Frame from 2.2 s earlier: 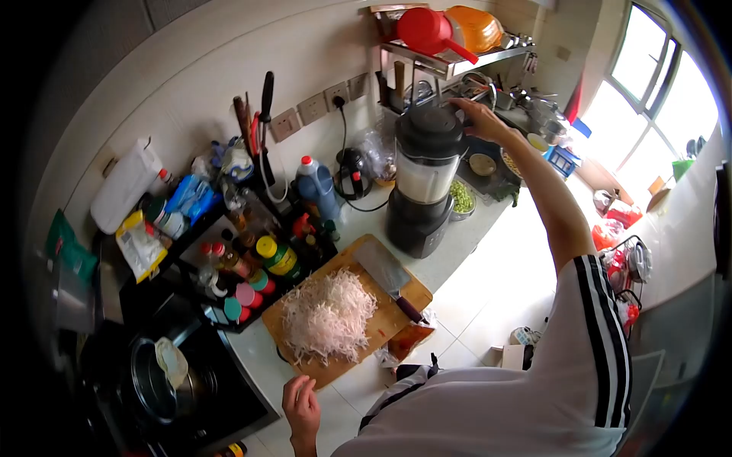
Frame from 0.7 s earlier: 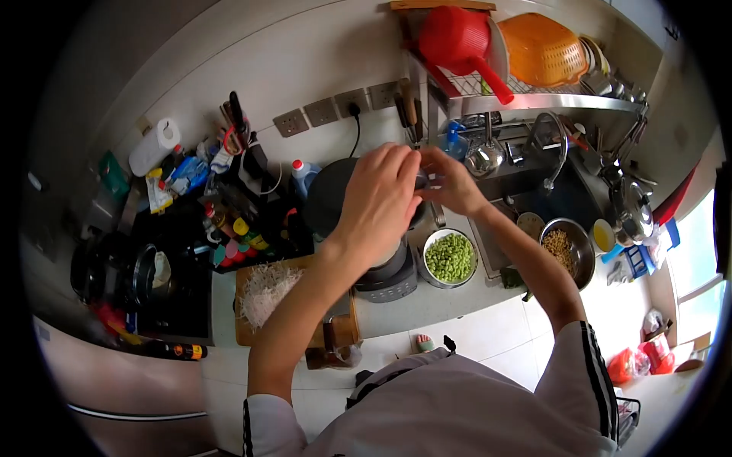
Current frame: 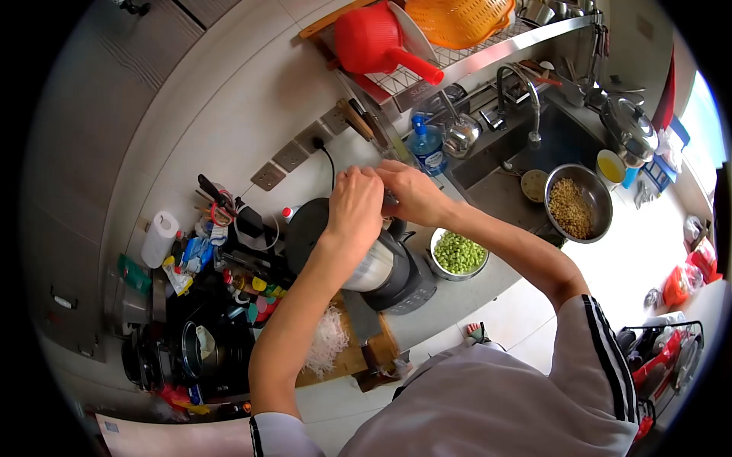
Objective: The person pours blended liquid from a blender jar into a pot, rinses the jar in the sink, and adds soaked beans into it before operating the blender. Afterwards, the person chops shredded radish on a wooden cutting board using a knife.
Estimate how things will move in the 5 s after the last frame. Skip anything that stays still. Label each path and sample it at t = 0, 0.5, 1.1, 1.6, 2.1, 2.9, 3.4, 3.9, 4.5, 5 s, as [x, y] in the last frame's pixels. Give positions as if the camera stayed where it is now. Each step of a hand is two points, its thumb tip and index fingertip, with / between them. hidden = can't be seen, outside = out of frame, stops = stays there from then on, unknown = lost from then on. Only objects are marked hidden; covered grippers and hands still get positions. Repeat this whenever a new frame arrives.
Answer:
clear blender jar with black handle: [368, 260] [368, 260] [368, 260] [368, 260] [368, 260] [368, 260] [368, 260] [368, 260] [368, 260] [350, 242]
black blender lid: [317, 233] [317, 234] [316, 235] [312, 233] [285, 227] [258, 210] [514, 263] [517, 255] stops
left hand: [369, 207]/[367, 179] [371, 212]/[371, 172] [377, 226]/[385, 193] [365, 238]/[379, 224] [283, 239]/[280, 243] [197, 228]/[199, 220] [478, 264]/[468, 254] [499, 285]/[493, 274] [434, 318]/[430, 310] [374, 276]/[315, 272]
right hand: [383, 212]/[371, 180] [383, 215]/[370, 183] [387, 212]/[379, 184] [386, 213]/[378, 182] [386, 215]/[379, 183] [443, 263]/[443, 240] [560, 278]/[539, 269] [543, 238]/[537, 239] [432, 230]/[424, 189] [386, 206]/[384, 195]

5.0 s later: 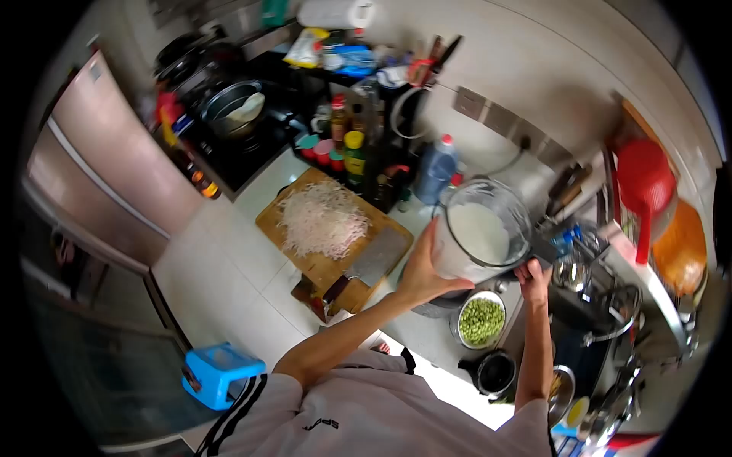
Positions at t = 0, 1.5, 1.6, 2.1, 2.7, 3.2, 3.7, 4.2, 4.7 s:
clear blender jar with black handle: [478, 238] [221, 135] [227, 130] [230, 115] [218, 104] [213, 96] [208, 89] stops
pale yellow cloth strainer bag: [246, 109] [246, 109] [246, 109] [252, 112] [230, 99] [232, 97] [227, 103] stops
left hand: [471, 287]/[437, 218] [196, 153]/[213, 125] [200, 147]/[218, 120] [246, 113]/[248, 114] [218, 109]/[229, 97] stops
right hand: [529, 261]/[531, 249] [218, 148]/[247, 145] [224, 146]/[253, 144] [219, 121]/[236, 119] [209, 105]/[221, 102] [207, 92]/[221, 90] [207, 83]/[217, 81] [206, 79]/[217, 77] [210, 79]/[221, 75]

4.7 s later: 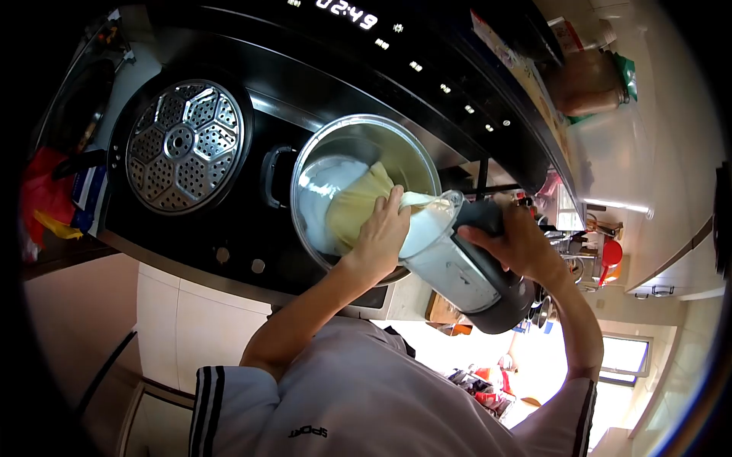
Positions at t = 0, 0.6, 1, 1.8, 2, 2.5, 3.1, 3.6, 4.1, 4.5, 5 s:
clear blender jar with black handle: [457, 260] [449, 269] [443, 265] [466, 295] [476, 312] [470, 325] [509, 370] [516, 361] [546, 340] [560, 327] [576, 317]
pale yellow cloth strainer bag: [361, 206] [355, 204] [350, 203] [403, 224] [415, 227] [403, 217] [456, 240] [456, 240] hidden hidden hidden
left hand: [388, 237]/[403, 215] [389, 240]/[400, 213] [390, 244]/[395, 211] [388, 236]/[405, 209] [390, 241]/[408, 212] [381, 246]/[402, 215] [475, 250]/[488, 236] [507, 383]/[513, 379] [541, 358]/[538, 351] [557, 342]/[556, 333] [579, 319]/[578, 316]
right hand: [463, 234]/[488, 221] [406, 214]/[445, 198] [394, 207]/[437, 208] [491, 262]/[503, 252] [502, 296]/[508, 284] [483, 342]/[485, 328] [510, 391]/[505, 390] [512, 377]/[508, 379] [542, 353]/[541, 353] [553, 345]/[556, 336] [574, 327]/[575, 321]

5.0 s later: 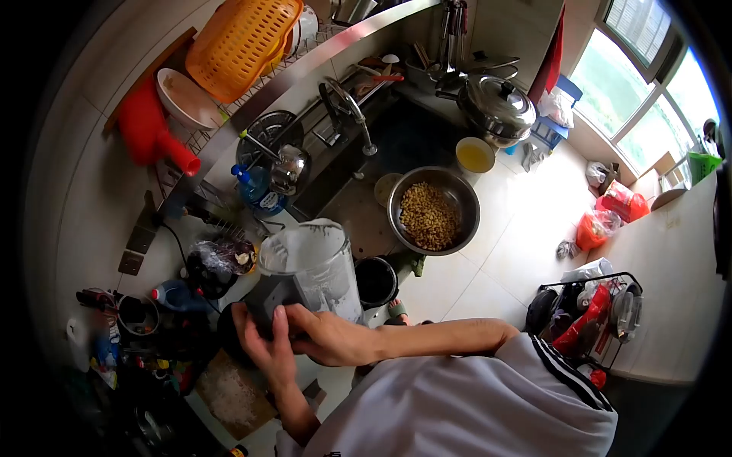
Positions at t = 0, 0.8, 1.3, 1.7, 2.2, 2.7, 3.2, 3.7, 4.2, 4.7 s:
clear blender jar with black handle: [311, 274] [342, 174] [363, 189] stops
left hand: [280, 308]/[271, 304] [339, 203]/[331, 196] [357, 216]/[350, 211] [364, 210]/[357, 203] [361, 210]/[356, 204] [359, 214]/[355, 207] [359, 214]/[355, 209] [358, 213]/[355, 207] [357, 214]/[355, 208] [361, 209]/[358, 202]
right hand: [295, 350]/[290, 321] [412, 106]/[404, 119] [320, 129]/[321, 137] [345, 126]/[339, 128] [367, 145]/[361, 140] stops

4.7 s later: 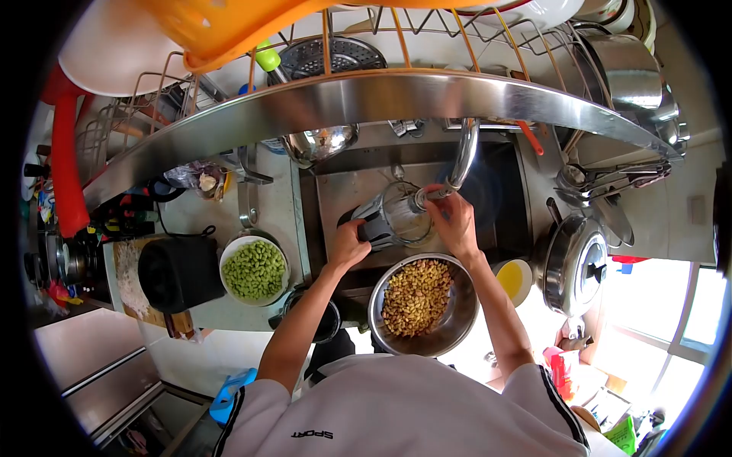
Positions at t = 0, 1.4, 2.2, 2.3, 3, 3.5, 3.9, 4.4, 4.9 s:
right hand: [429, 203]/[433, 190] [456, 242]/[460, 232] [471, 265]/[476, 249] [460, 275]/[463, 258] [363, 343]/[365, 339] [371, 351]/[372, 347] [365, 353]/[363, 341] [364, 353]/[367, 349] [364, 353]/[369, 350]

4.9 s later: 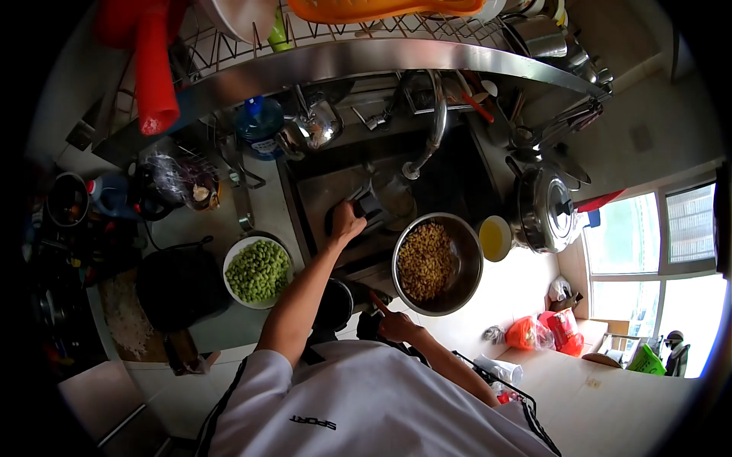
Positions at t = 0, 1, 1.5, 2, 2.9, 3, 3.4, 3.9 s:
right hand: [382, 333]/[384, 329] [381, 331]/[379, 322] [411, 268]/[401, 263] [432, 142]/[425, 150] [374, 122]/[370, 116] [374, 122]/[369, 116] [370, 121]/[366, 115] [371, 119]/[366, 110]

